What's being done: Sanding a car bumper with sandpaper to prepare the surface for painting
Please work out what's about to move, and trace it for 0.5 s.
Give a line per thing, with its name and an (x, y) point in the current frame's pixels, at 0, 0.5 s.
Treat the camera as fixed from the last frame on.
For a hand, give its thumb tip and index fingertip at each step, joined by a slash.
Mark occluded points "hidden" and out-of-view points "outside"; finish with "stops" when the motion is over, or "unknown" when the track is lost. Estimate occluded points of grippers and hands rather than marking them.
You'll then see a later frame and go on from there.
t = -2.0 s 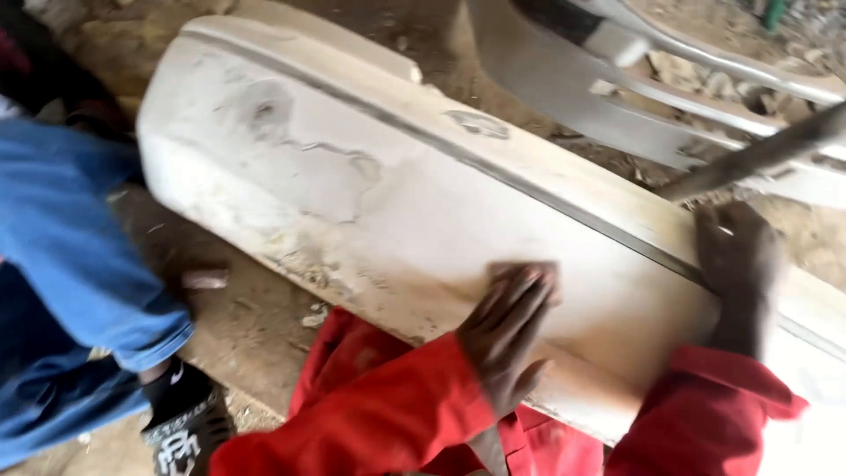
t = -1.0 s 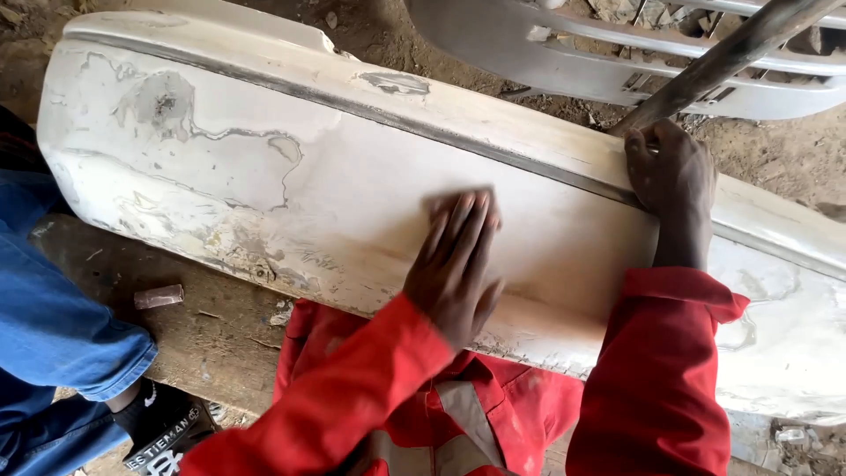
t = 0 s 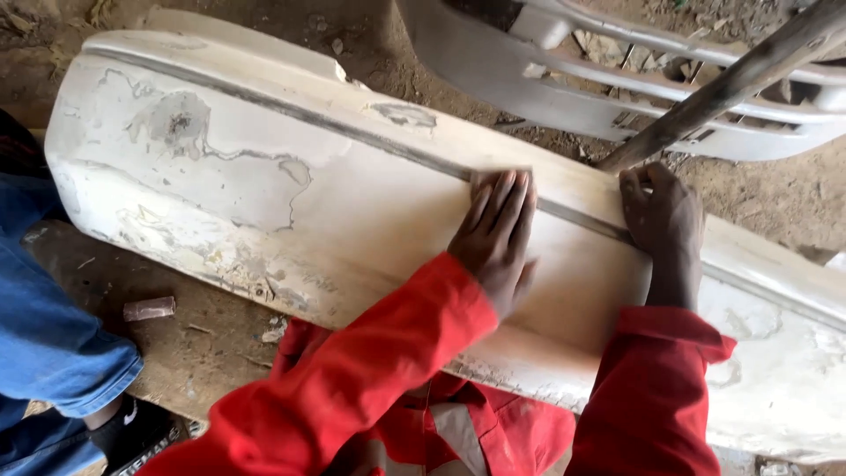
small brown sandpaper piece: (501, 188) (376, 205)
left hand: (535, 268)/(532, 192) (426, 278)/(406, 214)

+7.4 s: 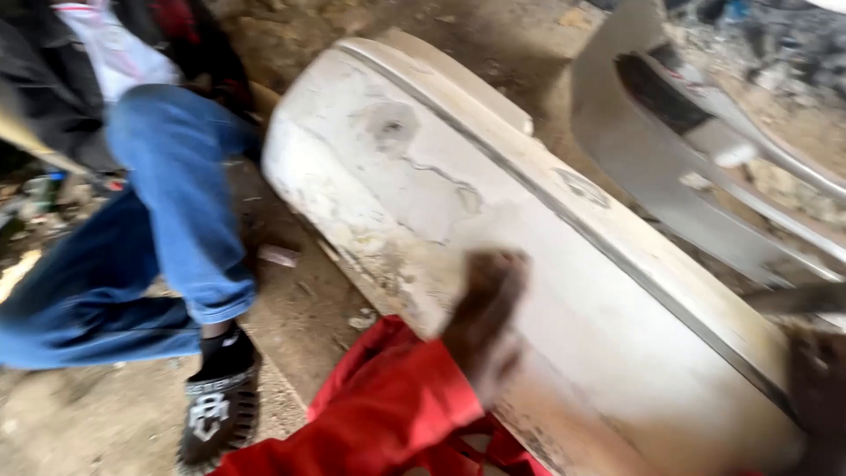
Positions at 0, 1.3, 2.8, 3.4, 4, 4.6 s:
small brown sandpaper piece: (496, 270) (492, 278) (549, 258) (566, 234) (533, 274) (529, 309)
left hand: (504, 336)/(521, 269) (509, 353)/(518, 296) (573, 346)/(578, 280) (585, 310)/(597, 248) (545, 352)/(560, 296) (531, 391)/(555, 333)
right hand: (800, 329)/(798, 343) (794, 332)/(798, 340) (780, 328)/(780, 341) (783, 335)/(783, 344) (801, 324)/(818, 326) (793, 325)/(782, 347)

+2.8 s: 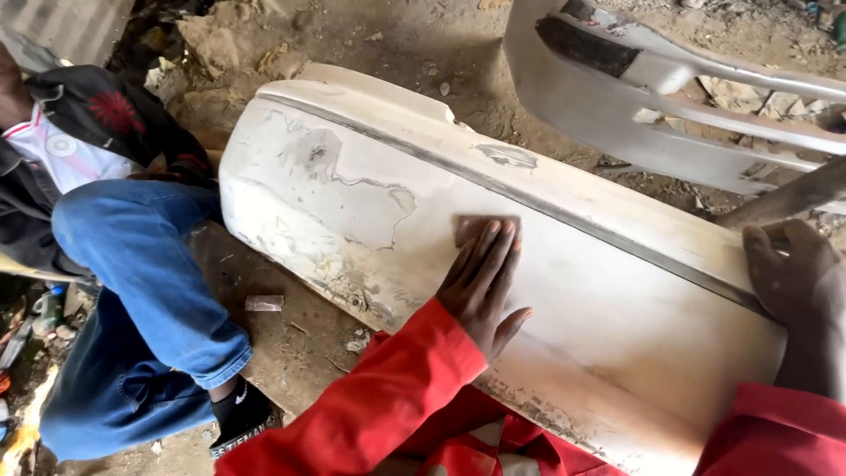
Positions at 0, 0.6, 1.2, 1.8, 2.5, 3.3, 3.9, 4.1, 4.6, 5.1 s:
small brown sandpaper piece: (486, 233) (497, 206) (479, 253) (487, 287) (503, 292) (513, 288) (537, 291) (537, 306) (574, 257) (580, 256)
left hand: (536, 308)/(519, 245) (538, 271)/(528, 209) (513, 323)/(508, 265) (512, 364)/(515, 302) (536, 373)/(534, 307) (547, 367)/(545, 304) (565, 376)/(572, 309) (570, 394)/(572, 325) (602, 345)/(607, 278) (611, 337)/(617, 271)
right hand: (752, 230)/(759, 242) (757, 236)/(763, 244) (769, 219)/(787, 216) (758, 223)/(760, 248) (757, 220)/(758, 234) (758, 225)/(770, 252) (757, 223)/(773, 254) (760, 221)/(766, 247) (760, 220)/(770, 247) (759, 220)/(762, 238)

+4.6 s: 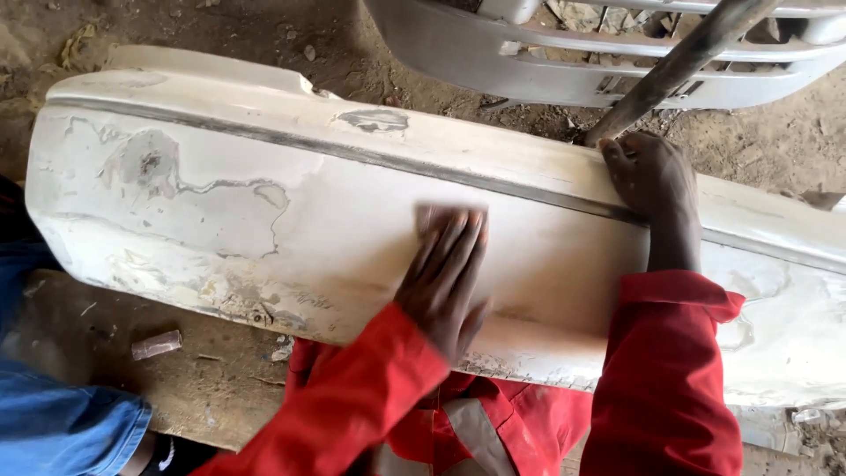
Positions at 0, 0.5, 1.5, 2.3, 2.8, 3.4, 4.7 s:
small brown sandpaper piece: (451, 222) (458, 218) (446, 233) (359, 269) (332, 185) (280, 128) (281, 244)
left hand: (492, 300)/(484, 235) (501, 288)/(493, 224) (489, 302)/(481, 240) (407, 327)/(388, 273) (395, 235)/(363, 180) (344, 167)/(310, 118) (354, 303)/(316, 242)

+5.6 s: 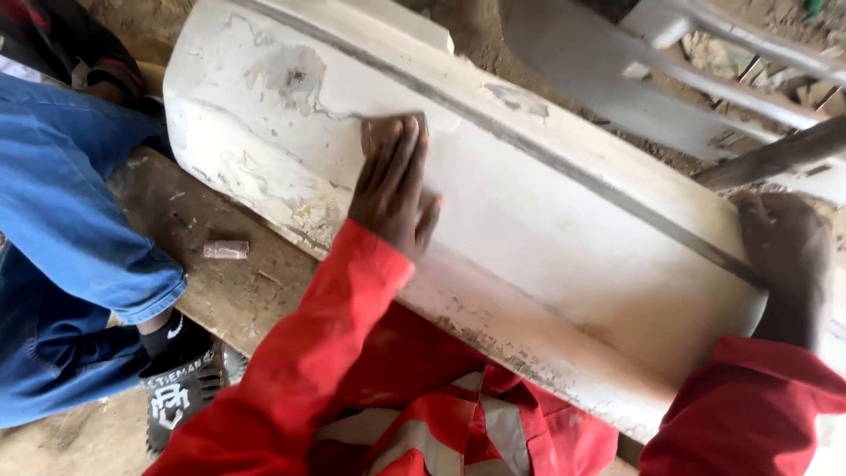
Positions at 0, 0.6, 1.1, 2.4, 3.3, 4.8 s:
small brown sandpaper piece: (394, 134) (407, 188) (434, 192) (411, 238) (413, 251) (387, 265)
left hand: (440, 195)/(421, 136) (453, 256)/(438, 198) (475, 269)/(462, 201) (459, 322)/(438, 254) (457, 329)/(439, 267) (424, 339)/(408, 284)

